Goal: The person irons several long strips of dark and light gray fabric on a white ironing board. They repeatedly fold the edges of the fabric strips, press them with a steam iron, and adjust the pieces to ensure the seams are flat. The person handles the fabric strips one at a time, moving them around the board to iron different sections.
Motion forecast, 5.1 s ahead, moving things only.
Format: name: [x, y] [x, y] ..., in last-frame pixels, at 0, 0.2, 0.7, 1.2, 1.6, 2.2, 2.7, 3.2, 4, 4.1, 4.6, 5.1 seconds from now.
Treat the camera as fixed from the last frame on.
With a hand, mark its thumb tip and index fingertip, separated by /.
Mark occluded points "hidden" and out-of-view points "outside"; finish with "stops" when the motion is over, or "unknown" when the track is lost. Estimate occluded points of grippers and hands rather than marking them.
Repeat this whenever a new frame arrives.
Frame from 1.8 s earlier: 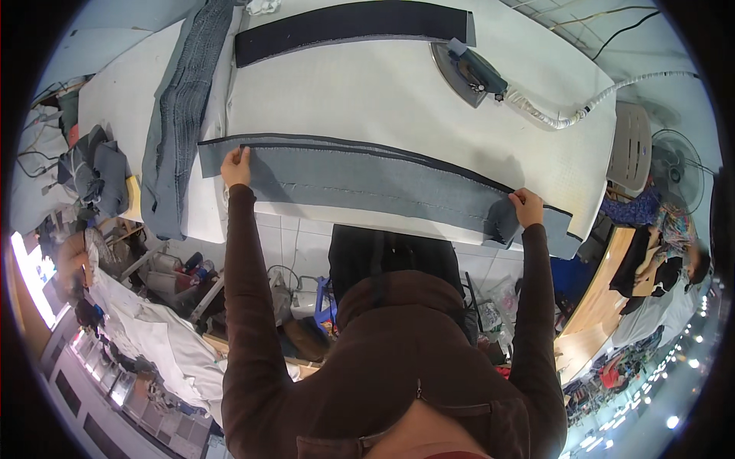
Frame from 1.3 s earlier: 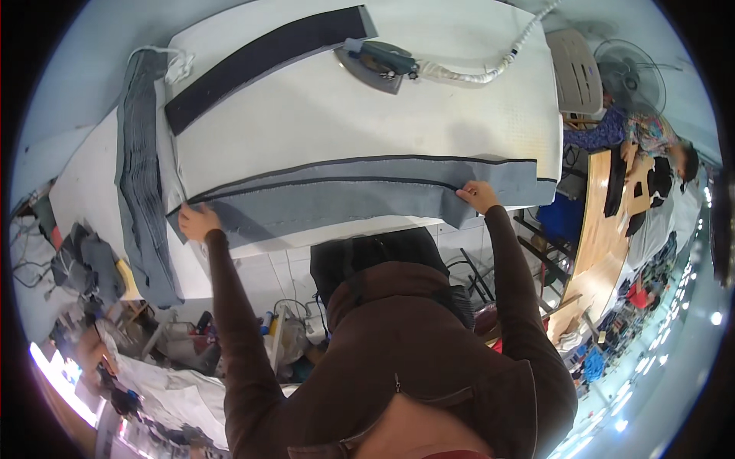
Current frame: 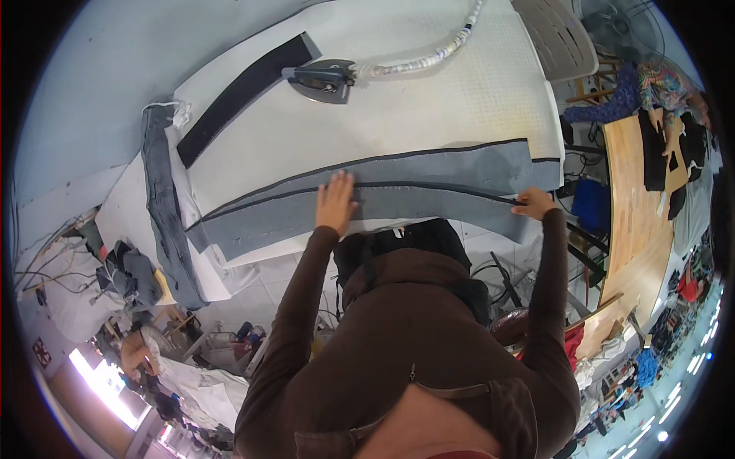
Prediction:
steam iron: [322, 80] [322, 80] [322, 80] [322, 80] [315, 84] [335, 76] [360, 102] [289, 130] [400, 100] [432, 98] [442, 41] [411, 39]
long gray fabric strip: [367, 204] [362, 208] [355, 202] [320, 137] [319, 153] [321, 150] [300, 153] [262, 161] [330, 154] [335, 155] [360, 146] [344, 145]
left hand: [353, 203]/[348, 177] [286, 207]/[281, 198] [266, 217]/[256, 214] [230, 166]/[223, 163] [211, 212]/[204, 220] [217, 209]/[210, 217] [188, 203]/[185, 207] [189, 200]/[187, 203] [187, 206]/[183, 213] [186, 206]/[181, 213] [182, 211]/[176, 216] [180, 210]/[174, 214]
right hand: [512, 213]/[521, 205] [531, 201]/[536, 196] [544, 163]/[548, 158] [505, 92]/[509, 88] [323, 75]/[326, 63] [322, 66]/[344, 60] [350, 112]/[364, 96] [279, 144]/[293, 126] [393, 111]/[410, 99] [426, 105]/[440, 93] [433, 33]/[448, 30] [410, 125]/[410, 109]

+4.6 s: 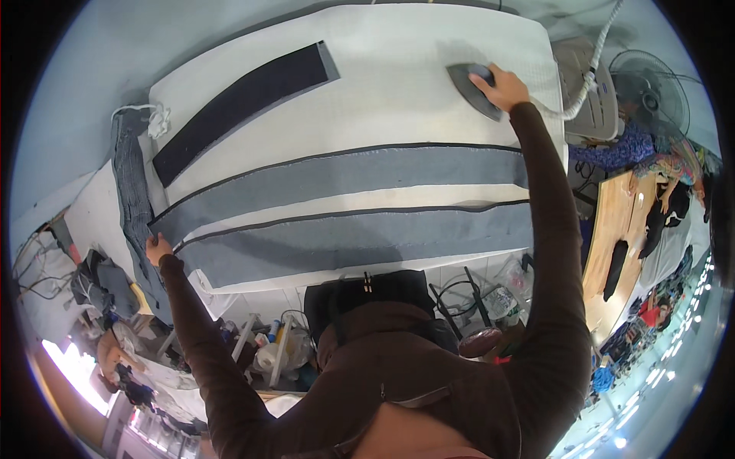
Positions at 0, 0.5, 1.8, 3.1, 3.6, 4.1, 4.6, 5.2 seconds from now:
steam iron: [477, 87] [446, 79] stops
long gray fabric strip: [356, 171] [341, 172] stops
left hand: [159, 231]/[152, 235] [157, 232]/[150, 235] [257, 210]/[241, 199] [336, 292]/[330, 283] [326, 264]/[313, 244] [359, 267]/[356, 259] [359, 275]/[357, 265] [368, 255]/[367, 246]
right hand: [471, 77]/[485, 72] [425, 176]/[429, 159] [467, 251]/[459, 245] [434, 218]/[420, 207] [446, 242]/[430, 223] [441, 213]/[431, 202] [437, 220]/[428, 208] [440, 230]/[431, 217]

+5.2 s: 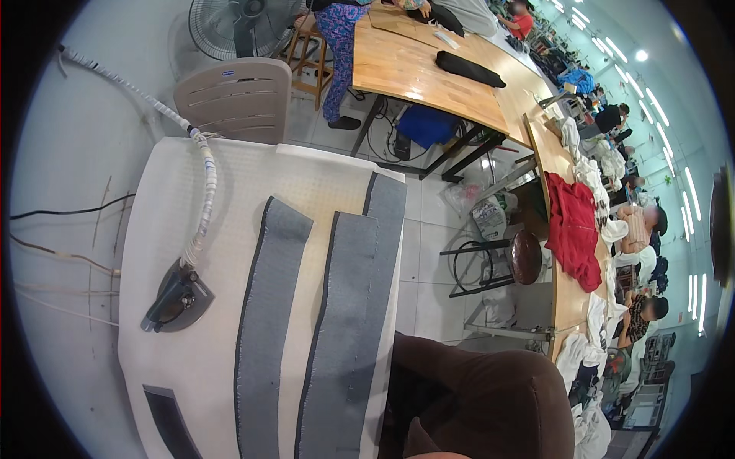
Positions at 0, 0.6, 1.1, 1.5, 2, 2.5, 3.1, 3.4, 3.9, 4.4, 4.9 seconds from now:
steam iron: [178, 299] [178, 299] [178, 299] [178, 299] [178, 299] [181, 308] [229, 375] [235, 396] [236, 415] [237, 439] outside
left hand: [378, 385]/[369, 380] [372, 392]/[360, 387] [387, 420]/[374, 420] outside/[362, 455] [257, 409]/[228, 417] [264, 412]/[241, 415] [255, 425]/[233, 427] [259, 434]/[239, 437] [267, 451]/[243, 454] outside outside
right hand: [368, 310]/[352, 315] [352, 295]/[334, 301] [336, 317]/[318, 327] [378, 277]/[360, 286] [193, 306]/[179, 281] [159, 310]/[169, 283] [225, 380]/[220, 356] [235, 403]/[228, 377] [237, 422]/[228, 398] [239, 445]/[228, 423] outside/[229, 444]

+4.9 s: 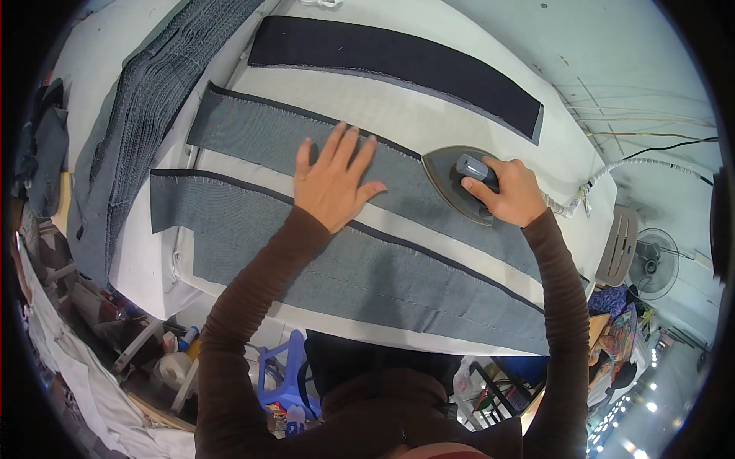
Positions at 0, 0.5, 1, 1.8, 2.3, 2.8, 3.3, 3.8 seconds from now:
steam iron: [463, 180] [396, 145] [297, 114] [581, 209] [592, 214] stops
long gray fabric strip: [367, 170] [367, 170] [367, 170] [367, 170] [429, 213] [423, 191] [417, 185] [445, 198]
left hand: [382, 183]/[370, 137] [255, 126]/[241, 101] [220, 121]/[216, 100] [209, 116]/[190, 103] [173, 108]/[165, 104] [186, 112]/[168, 97] [191, 111]/[179, 104] [221, 79]/[214, 63]
right hand: [464, 183]/[483, 176] [401, 147]/[430, 141] [298, 109]/[336, 99] [584, 196]/[585, 205] [588, 298]/[585, 300] [582, 283]/[581, 274] [615, 282]/[616, 283] [631, 292]/[634, 288]

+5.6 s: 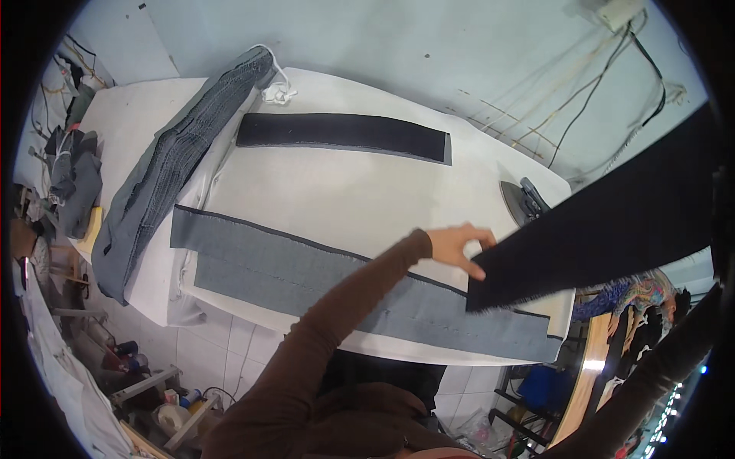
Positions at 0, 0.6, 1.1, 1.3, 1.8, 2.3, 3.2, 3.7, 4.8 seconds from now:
long gray fabric strip: [609, 224] [486, 117] [384, 142] [390, 125] stops
long gray fabric strip: [333, 273] [333, 273] [333, 273] [333, 273] [333, 272] [381, 285] [492, 325] [476, 304] [467, 294]
left hand: [478, 279]/[492, 252] [327, 141]/[328, 139] [279, 123]/[281, 115] [193, 251]/[185, 247] [185, 243]/[178, 250] [170, 220]/[160, 214] [475, 322]/[478, 312] [400, 267]/[393, 260] [384, 256]/[382, 250]

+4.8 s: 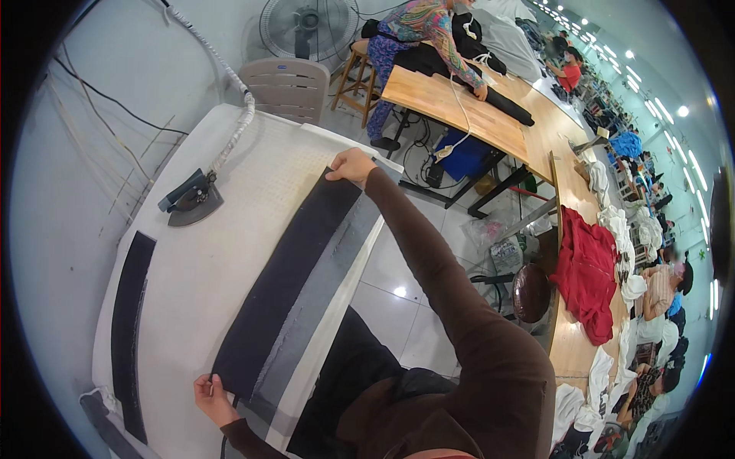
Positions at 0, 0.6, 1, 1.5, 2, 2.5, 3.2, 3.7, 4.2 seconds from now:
long gray fabric strip: [278, 281] [207, 303] stops
long gray fabric strip: [304, 310] [304, 310] [304, 310] [304, 310] [261, 384] [256, 408] [287, 333] [334, 265] [327, 271]
left hand: [213, 377]/[209, 377] [173, 415]/[163, 413] outside outside outside outside [238, 402]/[219, 393] [268, 351]/[260, 348] [272, 347]/[264, 348]
right hand: [326, 179]/[332, 172] [264, 211]/[263, 203] [355, 208]/[360, 198] [343, 248]/[350, 227] [350, 227]/[356, 211] [292, 277]/[286, 262] [272, 334]/[282, 328] [380, 164]/[381, 160] [380, 165]/[390, 155]

